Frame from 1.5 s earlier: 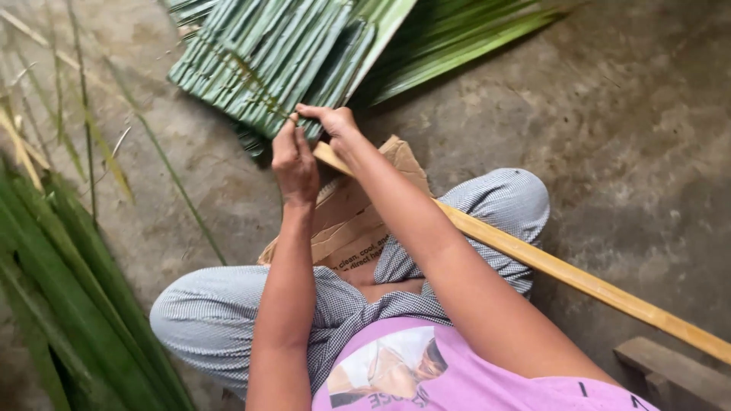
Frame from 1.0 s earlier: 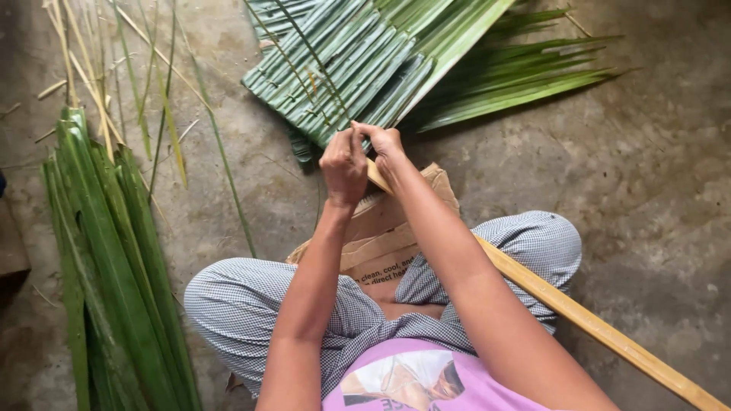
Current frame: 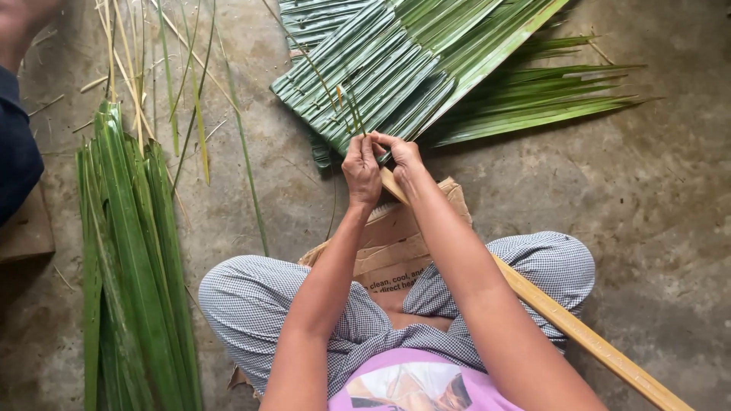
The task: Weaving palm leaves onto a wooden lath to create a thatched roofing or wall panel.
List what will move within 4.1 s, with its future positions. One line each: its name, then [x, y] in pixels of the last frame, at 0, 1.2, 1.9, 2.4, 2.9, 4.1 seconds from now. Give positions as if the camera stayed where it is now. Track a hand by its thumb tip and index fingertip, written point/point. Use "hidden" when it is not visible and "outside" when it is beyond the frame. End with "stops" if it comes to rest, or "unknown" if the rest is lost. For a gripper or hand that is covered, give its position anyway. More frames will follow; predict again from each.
woven palm leaf panel: [375, 75] [399, 77] stops
long wooden lath: [543, 303] [592, 347] [595, 351] [596, 352] [602, 349] [595, 350]
thin green leaf rib: [353, 100] [327, 75] [335, 76] [338, 74] [364, 44] [331, 95]
left hand: [369, 137]/[381, 143] [382, 142]/[392, 132] [375, 136]/[385, 128] [377, 135]/[387, 128] [384, 138]/[395, 134] [389, 148]/[397, 134]
right hand: [371, 133]/[382, 141] [385, 136]/[391, 147] [388, 139]/[396, 152] stops

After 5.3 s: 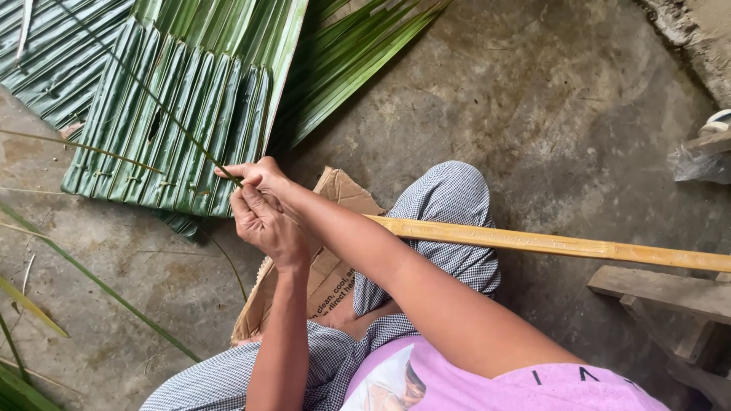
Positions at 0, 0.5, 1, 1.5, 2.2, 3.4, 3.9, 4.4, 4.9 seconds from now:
thin green leaf rib: [148, 91] [124, 127] [109, 157] [114, 113] [116, 224] [103, 171] [101, 182] [100, 171] [100, 161]
left hand: [245, 185]/[262, 178] [240, 185]/[239, 164] [221, 189]/[218, 170] [220, 189]/[232, 178] [207, 207]/[212, 187] [210, 190]/[213, 171] [208, 192]/[211, 173] [211, 189]/[214, 171] [211, 189]/[218, 170]
right hand: [220, 173]/[235, 179] [220, 165]/[231, 175] [218, 170]/[233, 177] [205, 174]/[219, 183] [211, 171]/[230, 177] [215, 167]/[234, 173] [217, 169]/[237, 176] [217, 170]/[235, 178] [214, 170]/[231, 178]

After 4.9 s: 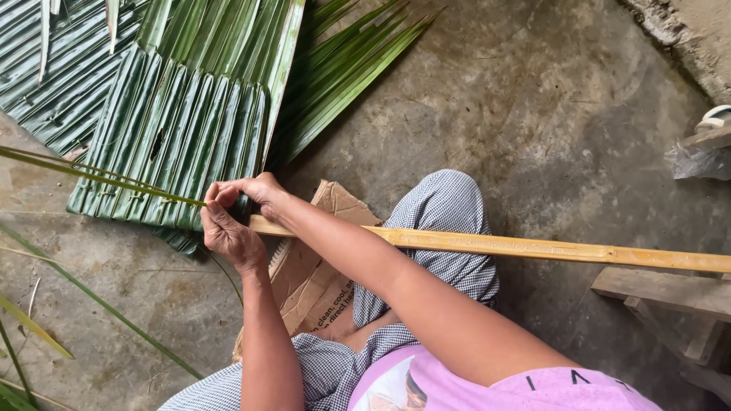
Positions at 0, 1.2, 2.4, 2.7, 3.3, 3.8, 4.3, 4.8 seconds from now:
woven palm leaf panel: [183, 120] [184, 119] [184, 117] [180, 119] [185, 121] [174, 127] [171, 135] [169, 135]
long wooden lath: [489, 244] [490, 244] [492, 244] [490, 245] [491, 244] [485, 241] [470, 236] [471, 237]
thin green leaf rib: [101, 178] hidden [120, 177] [133, 181] hidden hidden outside outside
left hand: [209, 202]/[216, 183] [209, 200]/[219, 182] [214, 202]/[243, 201] [220, 199]/[238, 189] [227, 196]/[240, 192] [220, 196]/[232, 186] [236, 185]/[247, 178] [239, 186]/[250, 181]
right hand: [212, 184]/[229, 191] [214, 182]/[232, 189] [209, 181]/[232, 190] [215, 186]/[230, 190] [222, 187]/[233, 192] [218, 190]/[215, 190] [217, 177]/[219, 182] [213, 183]/[216, 179]

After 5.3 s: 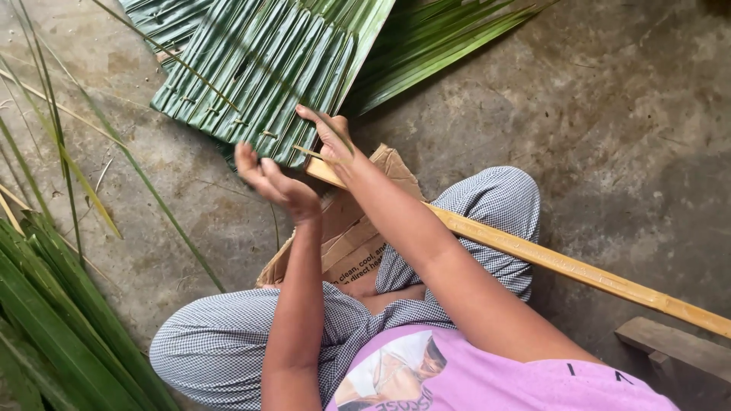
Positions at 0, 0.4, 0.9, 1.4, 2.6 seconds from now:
woven palm leaf panel: [265, 69] [270, 63] [257, 46] [272, 33] [268, 37]
long wooden lath: [528, 253] [529, 258] [539, 249] [546, 253] [545, 255]
thin green leaf rib: [274, 71] [321, 41] stops
left hand: [268, 156]/[244, 144] [278, 140]/[265, 146] [259, 133]/[249, 132] [274, 130]/[266, 117] [230, 143]/[238, 145]
right hand: [296, 104]/[309, 115] [287, 107]/[308, 123] [378, 192]/[375, 201] [374, 182]/[369, 190] [337, 236]/[350, 246]

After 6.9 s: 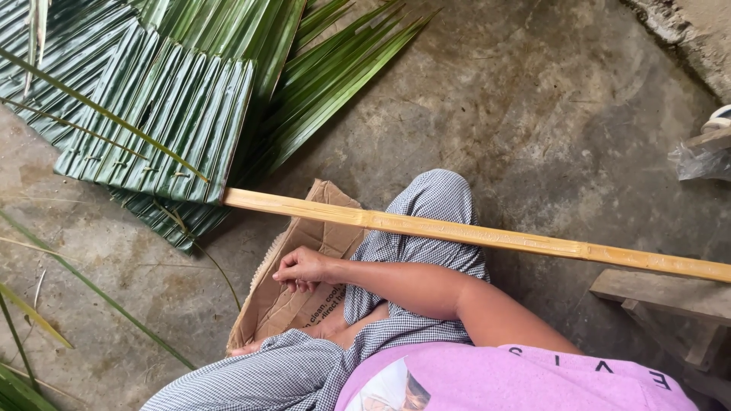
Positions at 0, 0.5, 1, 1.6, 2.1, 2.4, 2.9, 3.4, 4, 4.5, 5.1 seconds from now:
right hand: [278, 278]/[283, 282] [278, 278]/[281, 281] [290, 272]/[290, 264] [274, 167]/[246, 89] [237, 130]/[260, 19] [290, 54]/outside [261, 189]/[229, 100] [241, 196]/[223, 137] [276, 131]/[248, 40] [280, 184]/[261, 150] [266, 124]/[299, 45]

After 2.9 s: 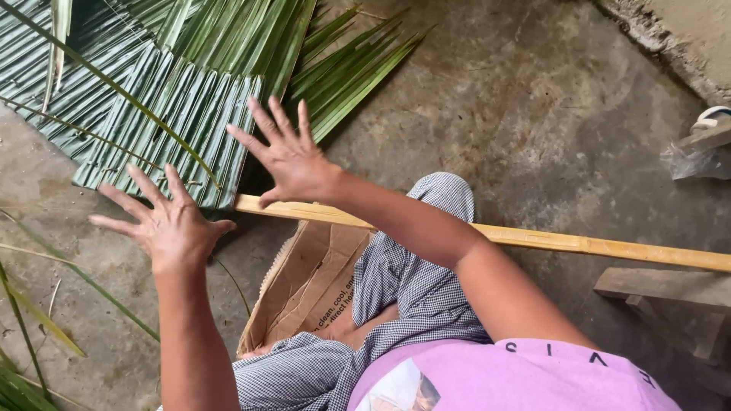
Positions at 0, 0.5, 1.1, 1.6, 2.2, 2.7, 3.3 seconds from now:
left hand: [234, 222]/[166, 167] [230, 207]/[185, 181] [244, 220]/[207, 208] [228, 209]/[200, 200] [218, 231]/[172, 212] [265, 217]/[240, 180] [226, 253]/[182, 224]
right hand: [262, 208]/[231, 124] [243, 215]/[225, 159] [275, 152]/[249, 69] [280, 202]/[261, 170] [265, 145]/[295, 73] [260, 195]/[248, 125] [279, 217]/[268, 158]

